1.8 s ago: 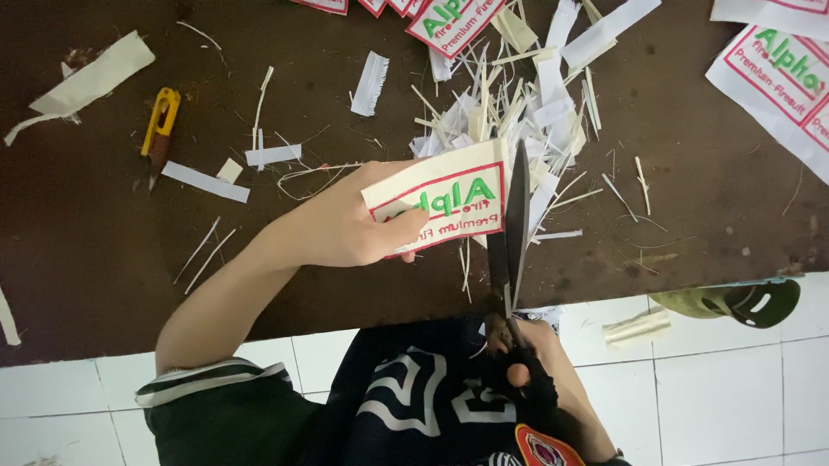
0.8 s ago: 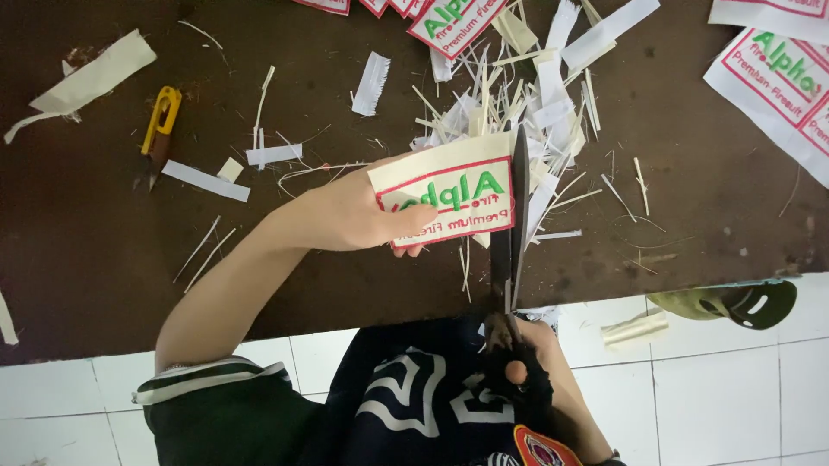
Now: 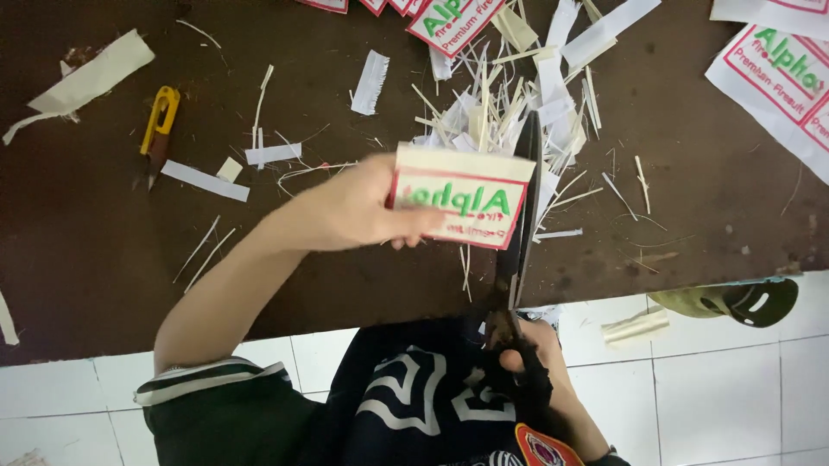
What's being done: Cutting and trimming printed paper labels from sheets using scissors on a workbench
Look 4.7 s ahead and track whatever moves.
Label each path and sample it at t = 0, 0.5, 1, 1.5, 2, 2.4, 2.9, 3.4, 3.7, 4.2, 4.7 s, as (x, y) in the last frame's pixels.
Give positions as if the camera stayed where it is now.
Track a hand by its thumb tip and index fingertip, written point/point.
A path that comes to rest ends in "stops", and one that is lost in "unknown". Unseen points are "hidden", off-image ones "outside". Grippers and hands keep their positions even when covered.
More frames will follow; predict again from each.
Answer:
large black scissors: (514, 265) (518, 275) (507, 289) (502, 291) (503, 288) (504, 288) (507, 286) (507, 281) (507, 279) (516, 276) (516, 276)
single Alpha label: (460, 197) (402, 143) (430, 156) (447, 170) (455, 177) (459, 181) (460, 179) (460, 177) (460, 175) (483, 216) (480, 215)
left hand: (443, 223)/(462, 198) (396, 136)/(398, 128) (410, 134)/(425, 117) (413, 153)/(437, 140) (425, 164)/(445, 150) (430, 168)/(447, 156) (431, 165)/(451, 153) (431, 164)/(449, 151) (448, 173)/(456, 144) (480, 211)/(493, 191) (479, 212)/(491, 192)
right hand: (503, 352)/(506, 361) (536, 376)/(492, 355) (510, 369)/(488, 353) (509, 373)/(492, 355) (509, 369)/(492, 362) (510, 370)/(490, 359) (511, 370)/(509, 357) (502, 361)/(510, 361) (498, 358)/(515, 359) (516, 369)/(501, 358) (503, 361)/(513, 359)

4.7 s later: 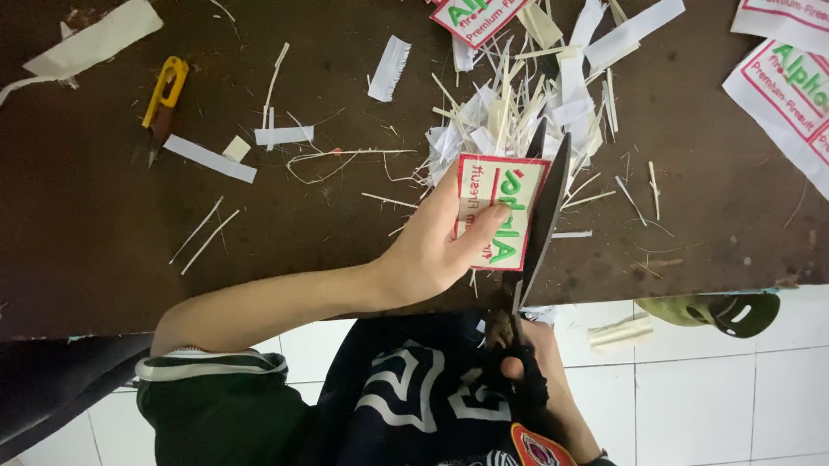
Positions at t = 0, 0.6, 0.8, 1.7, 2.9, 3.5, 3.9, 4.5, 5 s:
large black scissors: (523, 276) (524, 279) (525, 283) (536, 260) (519, 283) (793, 270) outside outside outside
single Alpha label: (499, 212) (501, 216) (503, 229) (493, 240) hidden outside stops
pile of white paper trimmings: (516, 114) (516, 114) (516, 114) (516, 114) (516, 114) (557, 155) (664, 221) (640, 334) (640, 334)
left hand: (502, 209)/(513, 189) (506, 213)/(514, 193) (506, 227)/(513, 209) (492, 256)/(495, 243) unknown
right hand: (508, 360)/(514, 358) (521, 367)/(507, 356) (518, 363)/(507, 355) (512, 355)/(499, 355) (523, 374)/(524, 374) (733, 350)/(706, 382) outside/(804, 429) outside outside

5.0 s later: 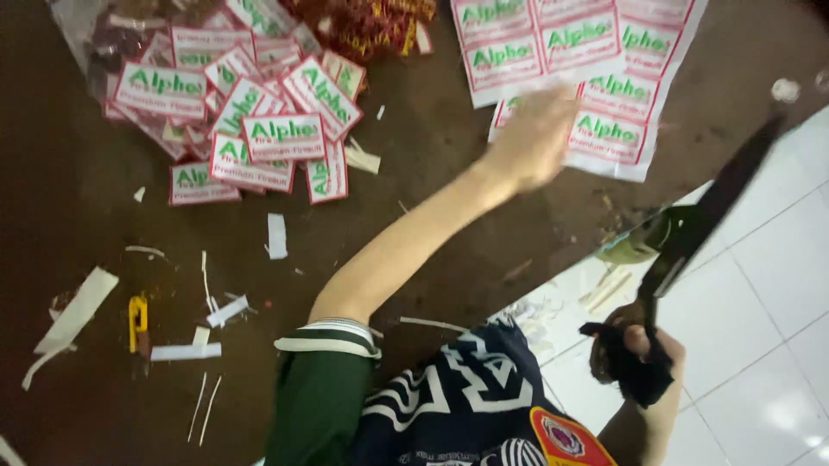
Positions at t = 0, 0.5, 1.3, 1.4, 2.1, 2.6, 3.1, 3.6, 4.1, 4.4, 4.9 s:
large black scissors: (680, 252) (634, 244) (624, 301) (592, 305) (476, 381) (445, 375) (421, 351) (414, 353) stops
sheet of Alpha labels: (538, 39) outside (549, 91) (519, 119) (421, 200) (430, 209) (429, 214) (428, 215) (428, 213) stops
left hand: (571, 152)/(586, 115) (542, 72)/(550, 56) (381, 110)/(383, 148) (350, 159)/(366, 147) (328, 302)/(336, 275) (339, 312)/(350, 292) (341, 316)/(351, 296) (340, 318)/(352, 307) (341, 315)/(353, 305) (341, 312)/(352, 303) (339, 310)/(349, 292)
right hand: (633, 332)/(612, 355) (606, 301)/(589, 328) (585, 376)/(565, 375) (562, 391)/(547, 382) (490, 448)/(502, 433) (461, 433)/(469, 420) (438, 417)/(444, 406) (431, 421)/(437, 413) (416, 417)/(435, 417) (422, 409)/(445, 415) (425, 407)/(438, 409)

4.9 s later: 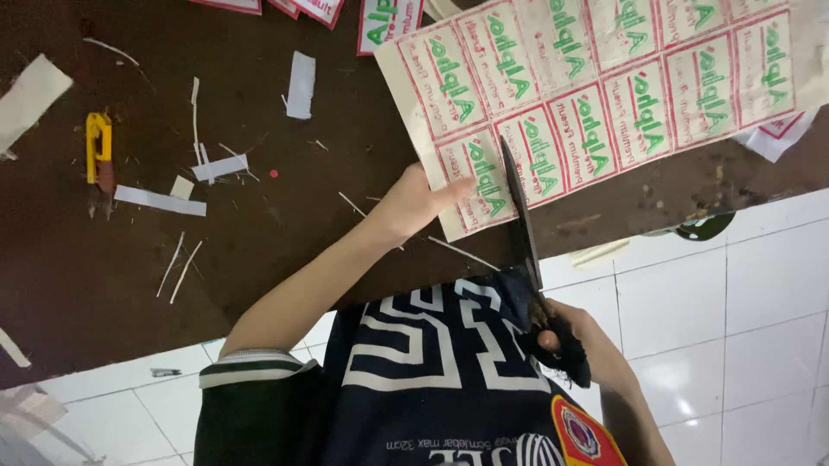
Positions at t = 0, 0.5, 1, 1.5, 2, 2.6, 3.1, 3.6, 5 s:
large black scissors: (531, 261) (535, 253) (532, 247) (531, 241) (534, 229) (536, 230) (533, 223) (536, 215) (535, 202)
sheet of Alpha labels: (602, 88) (607, 94) (608, 93) (616, 84) (618, 95) (615, 99) (612, 99) (615, 105) (647, 119)
left hand: (474, 181)/(478, 161) (482, 192)/(490, 170) (479, 193)/(486, 172) (465, 145)/(467, 130) (479, 150)/(478, 150) (479, 157)/(481, 156) (479, 155)/(485, 156) (483, 161)/(490, 160) (488, 151)/(492, 128)
right hand: (545, 341)/(528, 336) (557, 337)/(532, 326) (548, 331)/(527, 327) (544, 312)/(535, 315) (540, 310)/(521, 309) (528, 306)/(535, 320) (535, 308)/(536, 320) (536, 293)/(543, 315) (537, 282)/(523, 287)

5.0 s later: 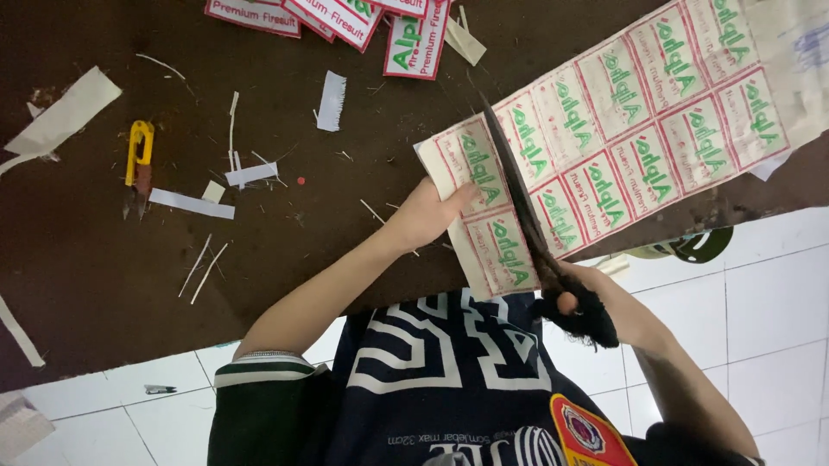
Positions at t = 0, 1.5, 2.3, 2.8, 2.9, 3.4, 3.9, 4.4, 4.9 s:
large black scissors: (528, 227) (527, 214) (524, 204) (518, 195) (517, 193) (523, 203) (543, 234) (516, 259) (505, 228)
sheet of Alpha labels: (615, 142) (619, 137) (619, 142) (662, 120) stops
strip of two Alpha labels: hidden hidden hidden (464, 203) (449, 200) (333, 117) (336, 109) (344, 150) (317, 195)
left hand: (479, 184)/(481, 162) (483, 187)/(483, 175) (478, 185)/(477, 173) (454, 179)/(460, 170) (442, 179)/(444, 168) (309, 126)/(315, 132) (313, 116)/(316, 113) (322, 156)/(330, 157) (291, 193)/(295, 187)
right hand: (541, 304)/(531, 311) (545, 270)/(552, 299) (546, 264)/(559, 293) (530, 241)/(554, 277) (534, 240)/(558, 272) (542, 246)/(564, 279) (591, 313)/(556, 316) (571, 324)/(539, 334) (533, 278)/(539, 321)

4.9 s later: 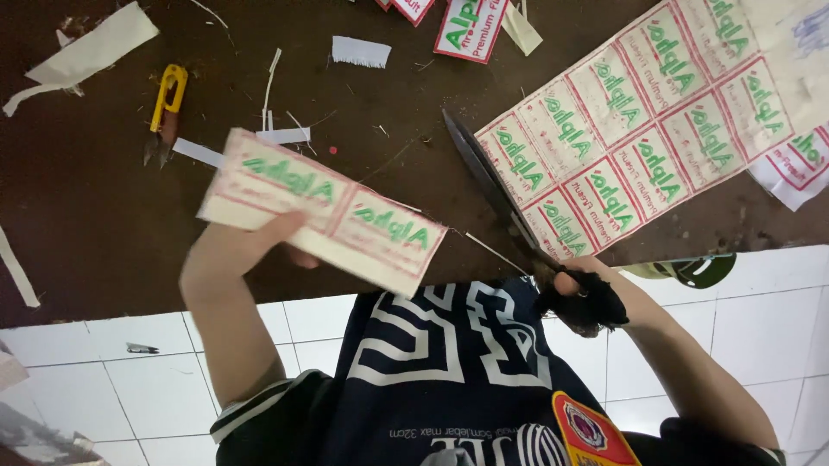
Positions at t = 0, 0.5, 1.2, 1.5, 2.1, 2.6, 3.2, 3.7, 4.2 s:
large black scissors: (517, 227) (520, 230) (693, 220) (672, 219) (675, 211) (665, 282) (610, 273) (592, 297) (592, 275)
sheet of Alpha labels: (654, 120) (654, 120) (654, 120) (654, 120) (694, 71) (644, 46) (639, 46) (639, 57) (642, 56)
strip of two Alpha labels: (326, 212) (189, 137) (243, 193) stops
left hand: (301, 213)/(304, 206) (178, 146)/(174, 125) (577, 204)/(573, 130) (516, 51)/outside (542, 217)/(580, 180) (467, 136)/(480, 120) (468, 148)/(465, 167) (458, 148)/(459, 135) (523, 152)/(510, 171)
right hand: (551, 275)/(561, 317) (561, 298)/(549, 311) (707, 282)/(661, 293) (701, 283)/(654, 295) (684, 270)/(654, 305) (751, 355)/(677, 355) (709, 333)/(643, 352) (680, 331)/(635, 362) (674, 351)/(625, 360)

